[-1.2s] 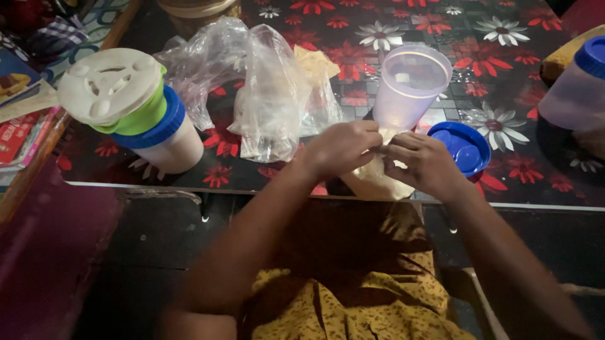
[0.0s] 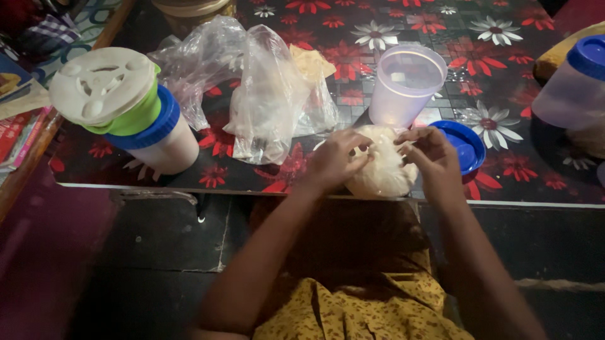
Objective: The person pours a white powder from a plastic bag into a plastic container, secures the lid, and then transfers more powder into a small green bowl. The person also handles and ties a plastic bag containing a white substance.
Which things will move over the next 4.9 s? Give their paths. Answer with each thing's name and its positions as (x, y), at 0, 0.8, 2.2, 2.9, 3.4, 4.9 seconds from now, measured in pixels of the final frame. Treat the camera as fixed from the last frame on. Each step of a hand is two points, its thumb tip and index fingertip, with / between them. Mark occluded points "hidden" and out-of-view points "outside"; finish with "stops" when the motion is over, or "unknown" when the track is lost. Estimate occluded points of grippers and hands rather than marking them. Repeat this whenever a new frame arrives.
clear plastic bag of white powder: (381, 168) (380, 168) (372, 191) (366, 191) (365, 190) (361, 141)
left hand: (372, 155)/(372, 142) (373, 167)/(371, 153) (367, 162)/(359, 156) (353, 154)/(348, 146) (354, 162)/(348, 158) (333, 109)/(328, 94)
right hand: (402, 152)/(405, 139) (391, 169)/(387, 150) (381, 165)/(378, 157) (376, 167)/(378, 165) (378, 159)/(375, 157) (399, 85)/(400, 83)

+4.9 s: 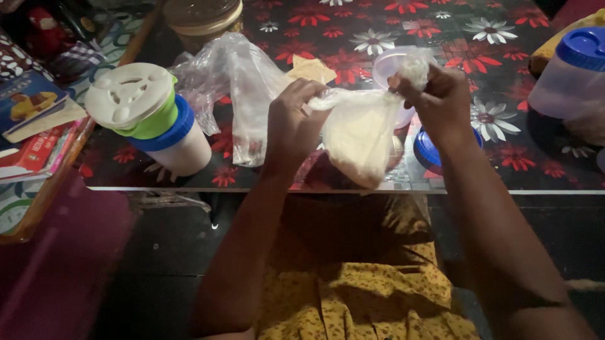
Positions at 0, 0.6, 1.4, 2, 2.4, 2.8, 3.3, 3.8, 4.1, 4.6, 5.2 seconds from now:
clear plastic bag of white powder: (360, 134) (346, 135) (354, 118) (358, 122) (353, 113) (343, 99) (303, 117) (303, 116) (304, 122) (304, 121) (305, 128)
empty translucent plastic container: (393, 80) (393, 80) (393, 80) (393, 80) (393, 80) (393, 80) (393, 80) (401, 77) (398, 104) (408, 91) (408, 91)
left hand: (332, 106)/(327, 92) (309, 96)/(303, 84) (298, 65)/(295, 54) (322, 89)/(320, 71) (303, 20)/(297, 11) (264, 92)/(265, 86) (266, 132)/(262, 115) (269, 144)/(267, 130) (271, 142)/(274, 130) (271, 145)/(274, 131) (269, 149)/(269, 136)
right hand: (393, 81)/(395, 80) (370, 92)/(371, 83) (390, 58)/(391, 41) (427, 100)/(416, 88) (374, 114)/outside (350, 27)/(350, 28) (307, 54)/(301, 38) (401, 93)/(402, 70) (399, 122)/(396, 108) (338, 135)/(350, 89) (393, 149)/(409, 131)

